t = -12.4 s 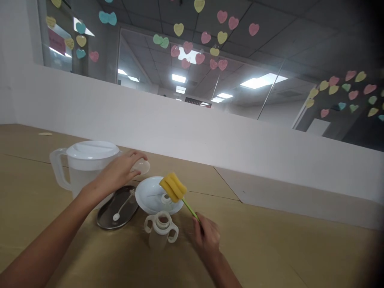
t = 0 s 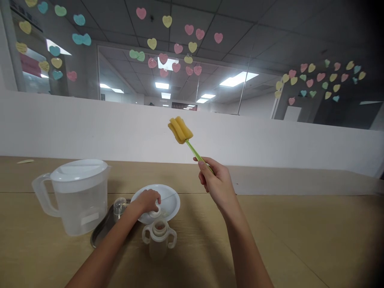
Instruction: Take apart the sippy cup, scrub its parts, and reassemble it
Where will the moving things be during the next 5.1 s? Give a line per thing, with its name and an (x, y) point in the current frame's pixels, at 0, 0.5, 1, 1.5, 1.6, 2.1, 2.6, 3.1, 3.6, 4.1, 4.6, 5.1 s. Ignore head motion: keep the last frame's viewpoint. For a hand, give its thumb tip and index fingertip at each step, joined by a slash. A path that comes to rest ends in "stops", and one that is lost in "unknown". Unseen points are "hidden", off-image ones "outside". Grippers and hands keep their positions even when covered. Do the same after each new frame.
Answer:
yellow sponge brush with green handle: (187, 141) (188, 141) (182, 145) (171, 167) (169, 166) (164, 172) (169, 164) (170, 160) (170, 159) (168, 159) (167, 163) (165, 170)
white screw collar ring: (155, 211) (155, 211) (155, 211) (155, 211) (155, 211) (155, 211) (155, 211) (155, 211) (155, 211) (157, 211) (143, 160) (151, 162)
clear silicone nipple: (160, 204) (163, 196) (152, 196) (150, 163) (149, 162) (148, 168) (126, 190) (115, 218) stops
left hand: (156, 211)/(161, 205) (165, 195)/(165, 196) (152, 188)/(151, 191) (149, 165)/(147, 162) (148, 163)/(146, 160) (148, 159)/(142, 167) (127, 182)/(126, 184) (115, 217)/(117, 213) (143, 202)/(144, 202) (155, 216)/(157, 213) (141, 158)/(141, 158) (151, 164)/(150, 156)
right hand: (199, 159)/(193, 160) (200, 159)/(194, 160) (195, 162)/(190, 166) (188, 176)/(187, 187) (184, 177)/(184, 189) (181, 181)/(189, 192) (185, 176)/(188, 188) (187, 173)/(184, 182) (189, 173)/(184, 181) (187, 173)/(182, 180) (189, 176)/(183, 184) (189, 178)/(189, 190)

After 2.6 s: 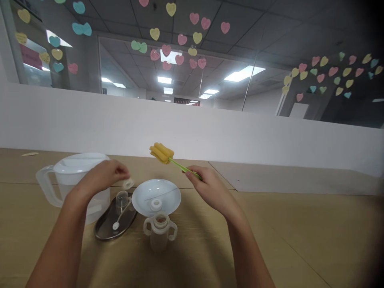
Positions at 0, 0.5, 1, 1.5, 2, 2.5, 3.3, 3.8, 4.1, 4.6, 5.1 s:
yellow sponge brush with green handle: (171, 159) (172, 155) (172, 153) (170, 154) (169, 158) (167, 165) (174, 154) (171, 154) (171, 155) (174, 154) (179, 150)
sippy cup body with two handles: (160, 232) (160, 232) (160, 232) (160, 232) (160, 232) (160, 232) (160, 232) (160, 232) (160, 232) (160, 232) (166, 204)
white screw collar ring: (156, 205) (156, 205) (156, 205) (159, 205) (146, 154) (153, 156) (135, 176) (122, 199) (115, 211) hidden hidden
clear silicone nipple: (128, 183) (117, 211) (117, 212) (117, 212) (117, 212) (117, 212) (117, 212) hidden hidden hidden hidden
left hand: (129, 176)/(128, 178) (117, 209)/(119, 205) (145, 195)/(146, 196) (156, 209)/(158, 206) (143, 152)/(143, 153) (153, 158)/(152, 150) (138, 181)/(140, 171) unknown
right hand: (188, 171)/(190, 183) (189, 168)/(186, 177) (191, 168)/(186, 176) (189, 168)/(184, 175) (191, 171)/(185, 179) (191, 173)/(191, 185) (192, 166)/(190, 177) (192, 166)/(192, 177) (192, 167)/(192, 178) (195, 167)/(195, 178) (199, 164)/(198, 174)

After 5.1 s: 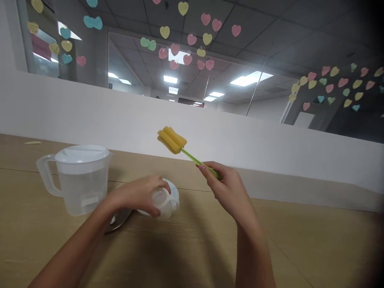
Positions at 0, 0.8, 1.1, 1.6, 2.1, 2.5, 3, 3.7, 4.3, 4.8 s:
yellow sponge brush with green handle: (181, 149) hidden hidden (159, 169) (169, 169) (180, 162) (198, 172) (182, 196) (184, 205) (184, 205)
sippy cup body with two handles: (163, 202) (134, 160) (153, 169) (153, 170) (146, 169) (137, 171) (159, 184) (176, 229) (172, 232) (169, 233)
left hand: (156, 213)/(167, 195) (142, 160)/(149, 147) (156, 170)/(166, 158) (157, 174)/(166, 160) (152, 172)/(159, 160) (142, 175)/(153, 171) (168, 184)/(163, 158) (182, 237)/(189, 204) (175, 240)/(181, 218) (177, 206)/(173, 199)
right hand: (200, 164)/(198, 174) (185, 175)/(191, 190) (184, 176)/(187, 188) (176, 171)/(183, 181) (194, 167)/(197, 178) (207, 163)/(210, 174) (210, 170)/(212, 176) (189, 204)/(190, 205) (189, 203)/(188, 205) (183, 185)/(183, 188)

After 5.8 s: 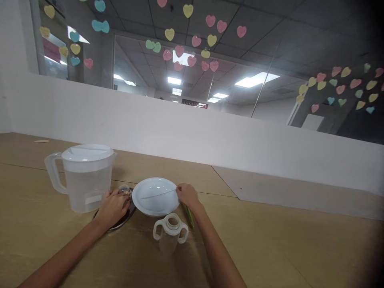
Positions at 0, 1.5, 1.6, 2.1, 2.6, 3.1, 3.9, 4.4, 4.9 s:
clear silicone nipple: hidden (149, 200) (149, 200) (151, 201) (151, 203) (149, 197) (146, 206) (145, 209) (143, 207)
thin wire straw brush: (160, 194) (159, 187) (159, 189) (156, 187) (151, 193) (148, 192) hidden hidden hidden
left hand: (129, 199)/(130, 204) (145, 212)/(150, 203) (145, 212)/(151, 203) (145, 212)/(153, 206) (144, 212)/(152, 207) (143, 213)/(150, 199) (146, 208)/(151, 204) (146, 208)/(150, 210) (145, 208)/(150, 207)
right hand: (179, 189)/(177, 191) (165, 178)/(161, 177) (164, 178)/(161, 184) (173, 170)/(167, 180) (158, 179)/(153, 188) (150, 185)/(152, 197) (145, 195)/(148, 211) (146, 202)/(149, 217) (143, 211)/(145, 219)

